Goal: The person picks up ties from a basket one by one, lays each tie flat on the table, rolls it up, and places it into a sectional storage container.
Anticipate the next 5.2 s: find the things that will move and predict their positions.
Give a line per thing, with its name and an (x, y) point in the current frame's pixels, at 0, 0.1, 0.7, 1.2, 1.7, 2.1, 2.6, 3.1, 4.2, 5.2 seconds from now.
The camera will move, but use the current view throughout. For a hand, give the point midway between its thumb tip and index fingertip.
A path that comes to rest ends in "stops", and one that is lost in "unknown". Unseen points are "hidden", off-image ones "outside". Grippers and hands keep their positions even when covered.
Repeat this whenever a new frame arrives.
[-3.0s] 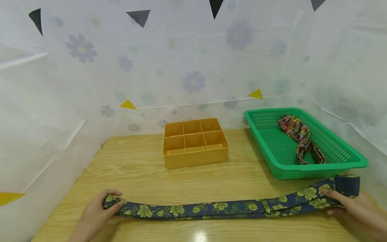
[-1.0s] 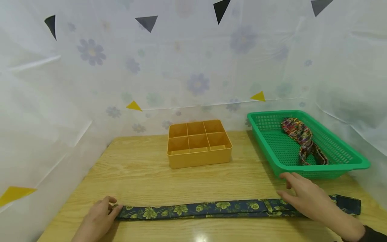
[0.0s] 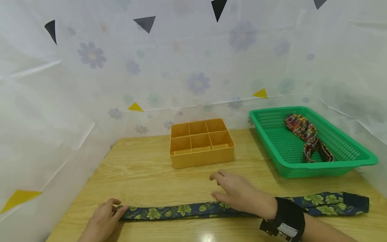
navy tie with green floral pattern: (237, 212) (237, 212) (237, 212) (237, 212) (237, 212) (238, 206) (239, 206) (241, 206) (242, 206) (245, 206)
left hand: (126, 205) (126, 205) (125, 206) (125, 206) (124, 207) (128, 204) (136, 205) (139, 208) (148, 207) (149, 210)
right hand: (213, 188) (207, 189) (173, 200) (148, 208) (130, 209) (128, 197) (131, 199) (135, 200) (140, 204) (147, 203)

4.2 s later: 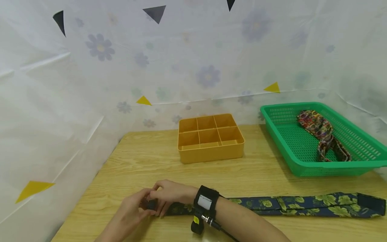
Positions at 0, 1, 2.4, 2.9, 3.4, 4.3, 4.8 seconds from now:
left hand: (158, 202) (159, 204) (166, 205) (165, 201) (166, 200) (173, 200) (173, 205)
right hand: (150, 198) (158, 198) (160, 199) (163, 199) (168, 200) stops

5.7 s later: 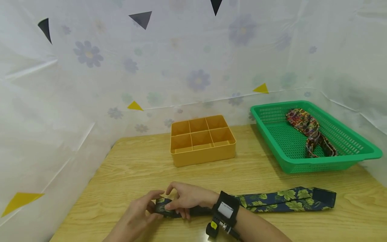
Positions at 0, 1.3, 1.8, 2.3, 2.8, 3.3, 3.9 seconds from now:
left hand: (166, 204) (171, 209) (171, 207) (176, 201) (180, 200) (176, 204) (175, 203)
right hand: (166, 202) (166, 202) (171, 201) (172, 198) (171, 200) (171, 201) (174, 199)

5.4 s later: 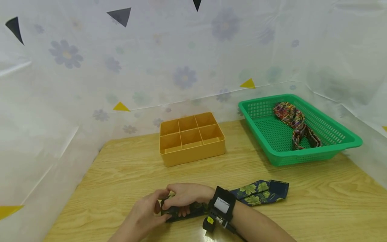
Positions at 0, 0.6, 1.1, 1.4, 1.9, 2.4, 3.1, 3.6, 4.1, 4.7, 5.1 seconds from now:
navy tie with green floral pattern: (239, 196) (239, 196) (204, 206) (201, 206) (201, 208) (199, 209) (199, 208) (197, 209) stops

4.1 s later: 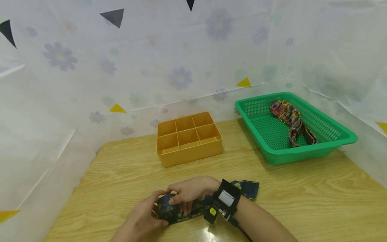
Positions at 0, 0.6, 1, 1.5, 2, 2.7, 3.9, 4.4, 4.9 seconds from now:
navy tie with green floral pattern: (195, 208) (194, 208) (193, 209) (187, 212) (184, 213) (179, 213) (178, 211) (181, 211) (182, 211)
left hand: (169, 208) (169, 208) (171, 206) (174, 206) (173, 208) (172, 203) (175, 205) (180, 201) (179, 203)
right hand: (168, 201) (170, 201) (168, 201) (165, 203) (169, 205) (170, 205) (178, 201) (172, 202) (173, 201)

